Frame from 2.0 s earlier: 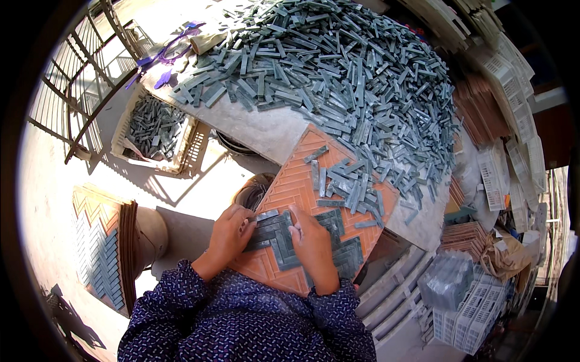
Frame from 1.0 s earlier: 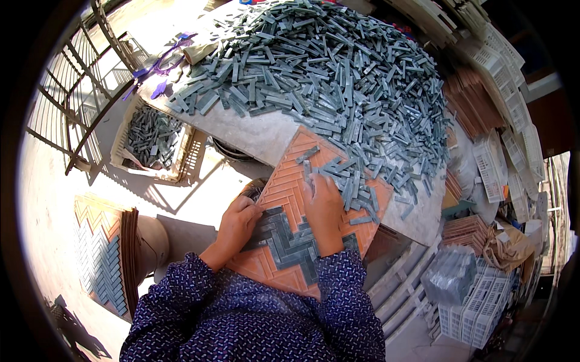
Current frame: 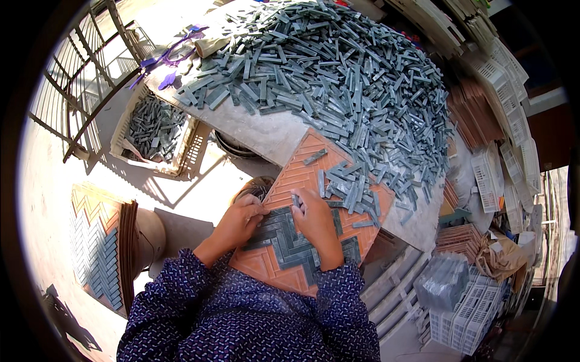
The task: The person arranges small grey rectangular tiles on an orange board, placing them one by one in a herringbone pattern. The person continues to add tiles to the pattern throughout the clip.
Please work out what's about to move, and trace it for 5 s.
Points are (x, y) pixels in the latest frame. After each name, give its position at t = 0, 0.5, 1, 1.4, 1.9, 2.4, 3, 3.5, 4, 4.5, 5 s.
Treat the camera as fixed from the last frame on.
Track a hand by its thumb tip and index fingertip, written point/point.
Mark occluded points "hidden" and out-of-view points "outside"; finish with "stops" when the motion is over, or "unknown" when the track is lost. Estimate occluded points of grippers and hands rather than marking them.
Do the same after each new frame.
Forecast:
small grey rectangular tile: (296, 200) (298, 204) (281, 211) (280, 210) hidden hidden hidden hidden hidden hidden hidden
small grey rectangular tile: (321, 183) (321, 183) (321, 183) (321, 183) (292, 182) (263, 180) (258, 201) (260, 209) (267, 211) (263, 212) (261, 212)
left hand: (260, 218)/(265, 213) (260, 216)/(265, 212) (261, 217)/(266, 213) (269, 208)/(273, 202) (307, 188)/(319, 186) (259, 187)/(257, 180) (253, 209)/(253, 203) (258, 217)/(257, 206) (262, 219)/(262, 207) (255, 217)/(256, 206) (253, 217)/(253, 207)
right hand: (296, 206)/(295, 190) (299, 211)/(299, 197) (299, 214)/(296, 200) (318, 211)/(319, 201) (320, 227)/(322, 223) (286, 221)/(292, 203) (316, 220)/(320, 207) (293, 214)/(299, 199) (291, 216)/(297, 199) (292, 216)/(297, 192) (293, 214)/(301, 208)

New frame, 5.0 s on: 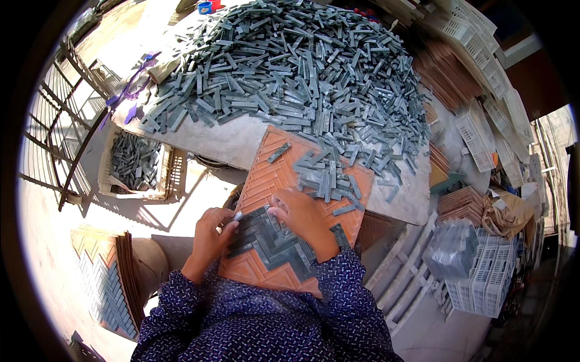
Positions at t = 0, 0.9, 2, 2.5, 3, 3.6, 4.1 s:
small grey rectangular tile: (237, 217) (254, 209) hidden hidden hidden hidden hidden
small grey rectangular tile: (304, 196) (304, 196) (304, 196) (295, 196) (280, 209) (280, 209) (271, 200)
left hand: (234, 224)/(232, 214) (249, 217)/(249, 205) (246, 206)/(251, 197) (273, 251)/(279, 217) (270, 274)/(278, 250) (268, 269)/(278, 250) (266, 267)/(277, 250)
right hand: (271, 213)/(277, 206) (302, 240)/(303, 238) (302, 232)/(303, 227) (298, 200)/(299, 189) (288, 200)/(282, 190) (281, 205)/(284, 193) (272, 204)/(280, 194)

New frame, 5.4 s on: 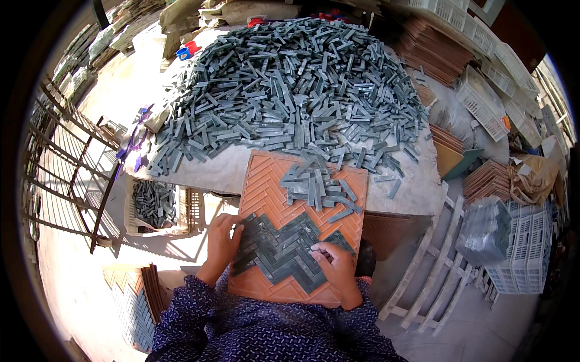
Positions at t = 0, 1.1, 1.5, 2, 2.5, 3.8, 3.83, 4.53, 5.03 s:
small grey rectangular tile: hidden (280, 189) (268, 197) (255, 207) (249, 216) (249, 216) (249, 216) hidden hidden
left hand: (241, 227)/(239, 221) (265, 192)/(264, 187) (237, 215)/(236, 212) (247, 209)/(245, 207) (295, 199)/(292, 185) (140, 200)/(150, 195) (143, 197)/(153, 193) (285, 205)/(282, 193) (245, 224)/(243, 215)
right hand: (313, 254)/(313, 247) (315, 257)/(316, 250) (312, 258)/(313, 250) (308, 260)/(308, 253) (316, 259)/(316, 251) (313, 259)/(314, 253) (311, 259)/(312, 253) (319, 206)/(326, 193) (284, 220)/(283, 207)

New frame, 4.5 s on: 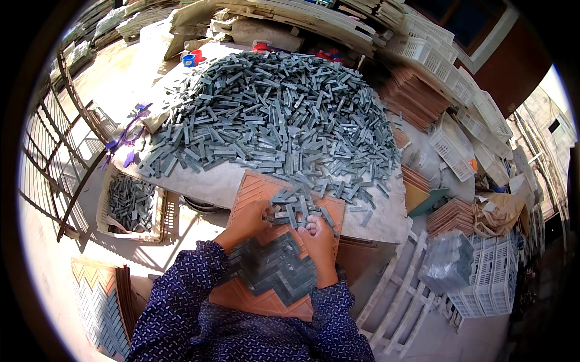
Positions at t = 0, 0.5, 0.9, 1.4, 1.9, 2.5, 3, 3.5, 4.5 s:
small grey rectangular tile: hidden (252, 213) (252, 213) (252, 213) (252, 213) (252, 213) (260, 215) (269, 216) hidden
left hand: (269, 225)/(267, 213) (229, 238)/(228, 229) (233, 235)/(235, 229) (236, 231)/(238, 229) (245, 230)/(244, 226) (133, 211)/(138, 204) (188, 231)/(191, 226) (272, 269)/(272, 238) (264, 261)/(265, 229)
right hand: (299, 228)/(306, 218) (267, 238)/(267, 226) (268, 234)/(269, 225) (265, 234)/(269, 229) (264, 231)/(266, 227) (272, 221)/(274, 218) (272, 236)/(275, 233) (284, 226)/(289, 222) (296, 228)/(300, 226)

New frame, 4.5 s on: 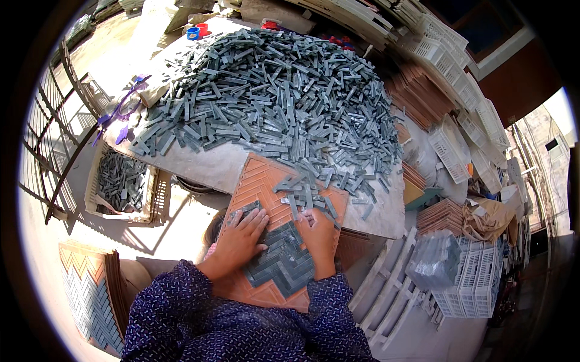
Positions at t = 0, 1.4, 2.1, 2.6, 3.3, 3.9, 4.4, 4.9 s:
left hand: (264, 249)/(268, 216) (274, 250)/(279, 222) (274, 251)/(281, 226) (254, 251)/(258, 236) (284, 203)/(284, 195) (226, 200)/(226, 197) (237, 202)/(237, 197) (269, 188)/(273, 175)
right hand: (299, 216)/(303, 215) (297, 217)/(303, 208) (300, 206)/(297, 199) (285, 213)/(281, 209) (314, 239)/(313, 235) stops

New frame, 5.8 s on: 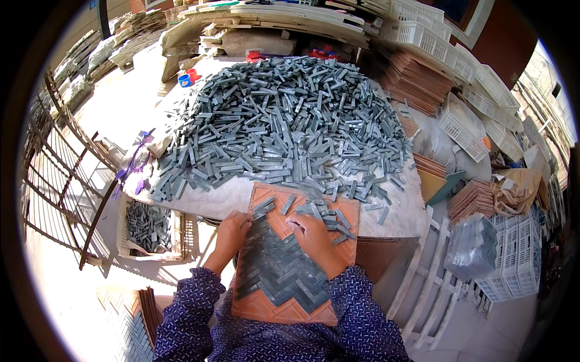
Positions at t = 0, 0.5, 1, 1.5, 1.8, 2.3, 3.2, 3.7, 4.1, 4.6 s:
small grey rectangular tile: (288, 205) hidden hidden hidden hidden hidden (294, 207) (285, 215) (284, 207) (267, 205)
left hand: (249, 224)/(250, 220) (251, 232)/(250, 225) (182, 226)/(177, 216) (257, 231)/(257, 227) (255, 229)/(255, 225) (257, 225)/(257, 218) (267, 217)/(268, 212) (264, 218)/(264, 212) (264, 217)/(264, 211) (259, 214)/(258, 207)
right hand: (290, 225)/(289, 220) (275, 213)/(275, 207) (278, 219)/(273, 213) (280, 206)/(275, 200) (278, 206)/(274, 203) (276, 211)/(271, 207) (294, 213)/(303, 203) (285, 220)/(294, 215) (289, 215)/(293, 207) (280, 203)/(275, 193)

